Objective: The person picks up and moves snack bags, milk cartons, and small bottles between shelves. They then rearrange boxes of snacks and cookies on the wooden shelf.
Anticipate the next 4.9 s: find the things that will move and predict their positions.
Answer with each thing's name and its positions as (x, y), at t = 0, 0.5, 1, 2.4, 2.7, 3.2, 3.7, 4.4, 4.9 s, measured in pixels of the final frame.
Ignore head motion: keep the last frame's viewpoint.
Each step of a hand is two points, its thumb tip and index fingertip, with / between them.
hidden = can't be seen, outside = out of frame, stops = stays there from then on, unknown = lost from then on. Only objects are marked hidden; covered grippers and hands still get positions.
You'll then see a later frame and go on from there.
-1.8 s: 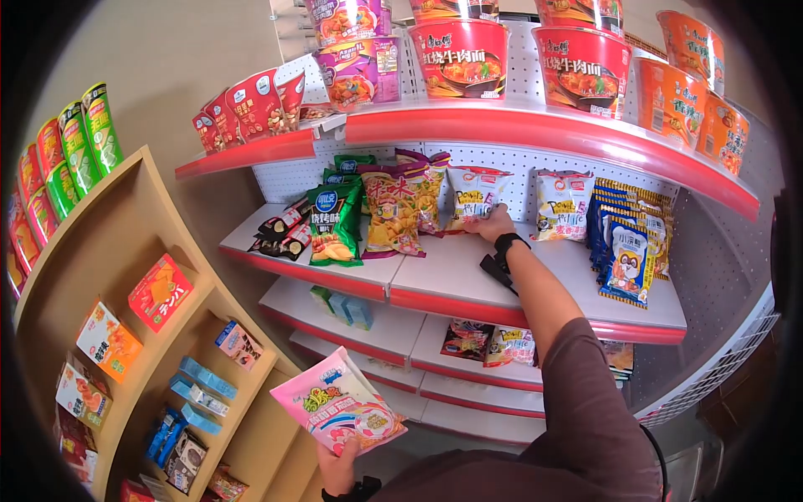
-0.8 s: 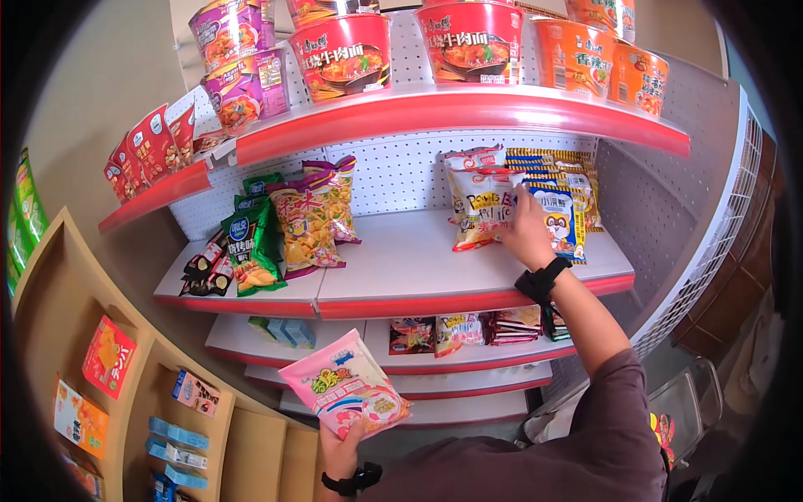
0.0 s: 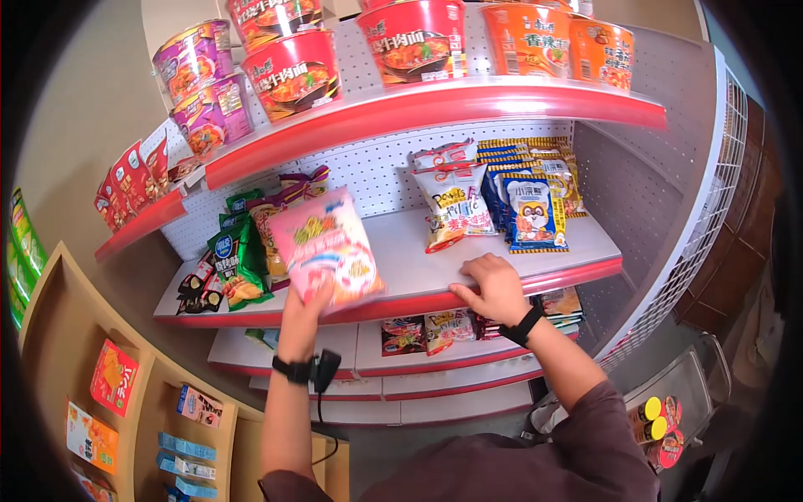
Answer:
pink snack bags: (326, 251) (365, 233) (380, 242) (376, 241) (380, 235) stops
left hand: (327, 284)/(320, 266) (371, 252)/(356, 241) (370, 257)/(339, 246) (380, 271)/(364, 275) (375, 266)/(364, 268) (372, 265)/(360, 262) (366, 268)/(357, 263) (317, 480)/(318, 477) (317, 489)/(317, 484)

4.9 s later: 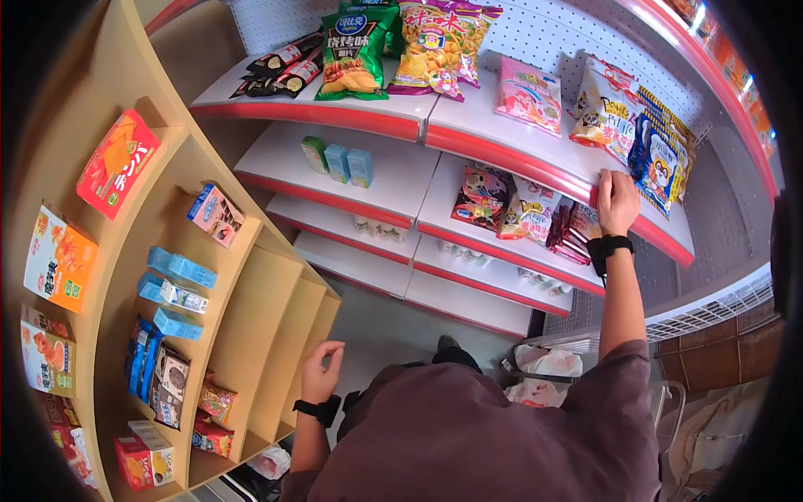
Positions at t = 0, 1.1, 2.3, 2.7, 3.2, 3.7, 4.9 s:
pack of small white bottles: (464, 254) (464, 254) (464, 254) (460, 253) (473, 262) (385, 321) (261, 297)
left hand: (340, 351)/(341, 345) (334, 355)/(336, 350) (335, 388)/(334, 384) (352, 410)/(349, 406) (362, 408)/(359, 405) (368, 337)/(360, 323) (249, 304)/(241, 304)
right hand: (607, 171)/(607, 177) (607, 172)/(607, 173) (475, 258)/(483, 252) (472, 253)/(479, 250) (475, 258)/(480, 256) (414, 316)/(408, 306) (415, 343)/(420, 335)

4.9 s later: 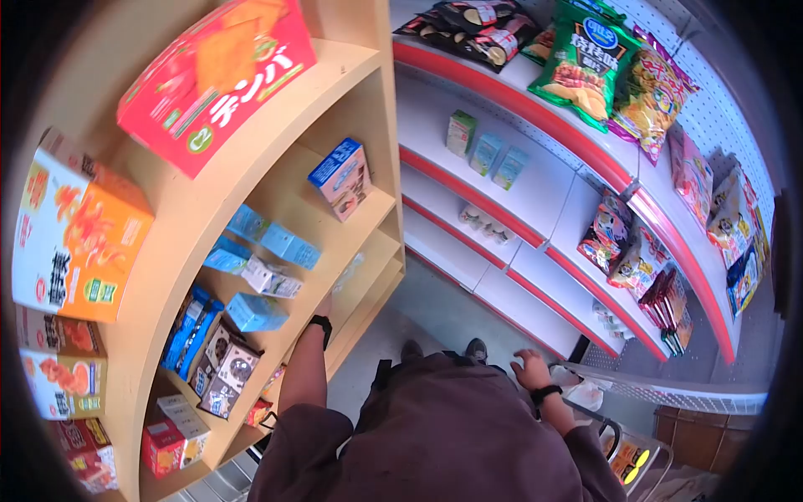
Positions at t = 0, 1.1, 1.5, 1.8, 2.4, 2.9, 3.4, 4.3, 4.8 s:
pack of small white bottles: (611, 320) (611, 320) hidden hidden hidden (600, 336) (558, 377) (379, 371) (339, 353)
left hand: (333, 279)/(319, 274) (351, 308)/(336, 287) (423, 387)/(410, 370) (463, 412)/(458, 395) (471, 419)/(467, 408) (475, 416)/(471, 407) (545, 382)/(548, 366) (366, 386)/(356, 374) (279, 330)/(272, 324)
right hand: (511, 364)/(516, 356) (547, 391)/(549, 391) (606, 348)/(617, 340) (615, 331)/(618, 330) (610, 332)/(611, 331) (601, 349)/(610, 341) (556, 378)/(560, 364) (431, 374)/(424, 354) (498, 378)/(503, 364)

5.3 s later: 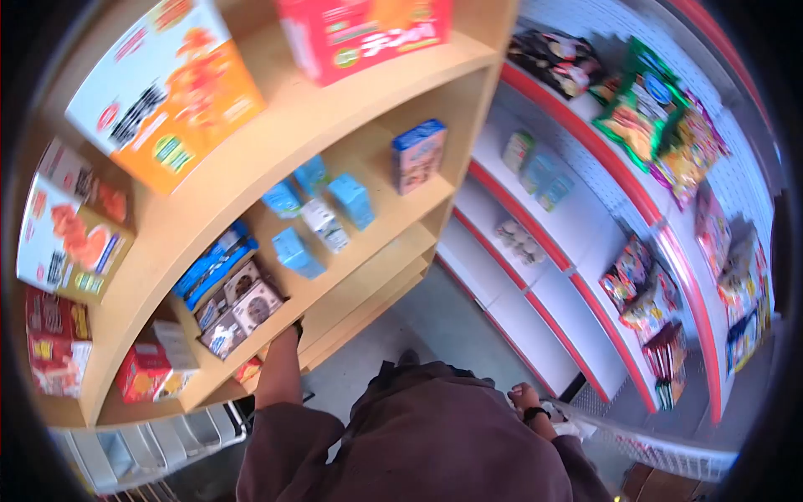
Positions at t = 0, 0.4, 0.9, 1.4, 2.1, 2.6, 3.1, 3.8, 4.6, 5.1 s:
pack of small white bottles: (324, 308) (304, 297) stops
pack of small white bottles: (519, 242) (519, 242) (519, 242) (519, 242) (519, 242) (523, 243) (529, 250) (497, 291) (350, 288) (343, 284)
left hand: (298, 292)/(291, 284) (368, 324)/(363, 302) (470, 332)/(472, 313) (489, 364)/(488, 348) (514, 259)/(507, 249) (511, 237)/(507, 218) (519, 253)/(520, 242) (491, 305)/(474, 293) (350, 308)/(331, 300) (338, 302)/(315, 296)
right hand: (506, 394)/(512, 391) (513, 400)/(515, 400) (558, 406)/(561, 403) (568, 276)/(582, 242) (560, 279)/(574, 234) unknown

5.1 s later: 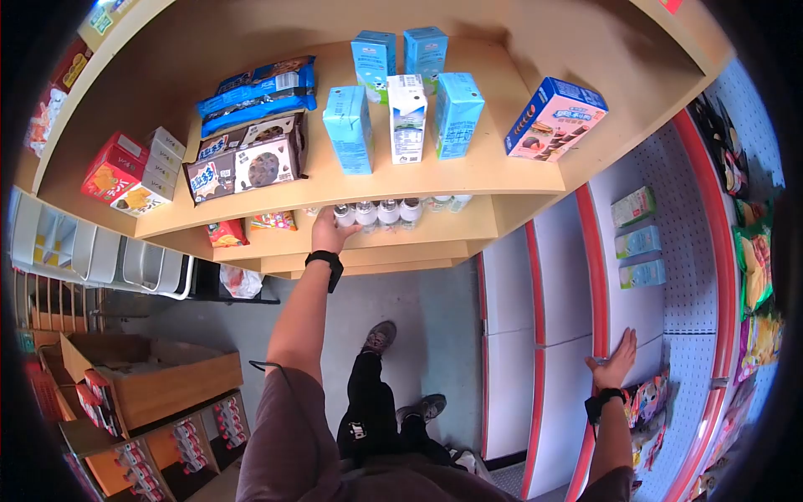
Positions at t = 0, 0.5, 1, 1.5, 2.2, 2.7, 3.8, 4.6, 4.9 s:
orange snack bag: (272, 221) (272, 221) (272, 221) (272, 221) (272, 232) (272, 240) (286, 378) (291, 390) (296, 403)
left hand: (360, 228)/(341, 207) (359, 307)/(338, 284) (318, 373)/(298, 359) (276, 251)/(253, 237) (276, 225)/(270, 224) (261, 241)/(256, 242) (256, 376)/(257, 371) (241, 228)/(228, 216) (244, 231)/(232, 216)
right hand: (591, 361)/(630, 329) (591, 361)/(631, 328) (594, 358)/(631, 328) (544, 381)/(568, 360) (346, 430)/(361, 425) (337, 428)/(351, 422) (305, 398)/(316, 382) (322, 404)/(321, 391) (323, 418)/(322, 405)

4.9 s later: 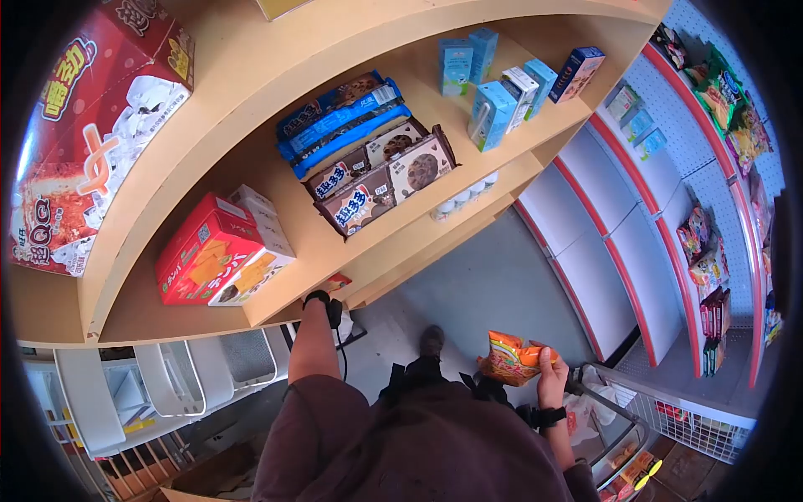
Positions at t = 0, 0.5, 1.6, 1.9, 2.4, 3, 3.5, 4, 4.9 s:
orange snack bag: (514, 359) (510, 341) (522, 343) (520, 345) (527, 347) (590, 373) (601, 389) (619, 383) (708, 348)
red chip bag: (335, 284) (418, 313) (372, 254) (376, 242) (383, 248) stops
left hand: (338, 269)/(313, 265) (433, 333)/(391, 285) (383, 248)/(338, 240) (390, 243)/(344, 227) (440, 306)/(430, 265) (533, 403)/(557, 347) (545, 423)/(577, 376) (563, 420)/(593, 355) (671, 376)/(679, 318)
right hand: (547, 348)/(532, 345) (537, 328)/(526, 325) (540, 347)/(535, 340) (537, 348)/(532, 343) (542, 349)/(537, 341) (647, 367)/(628, 351) (596, 425)/(626, 359) (615, 411)/(636, 361) (703, 412)/(718, 348)

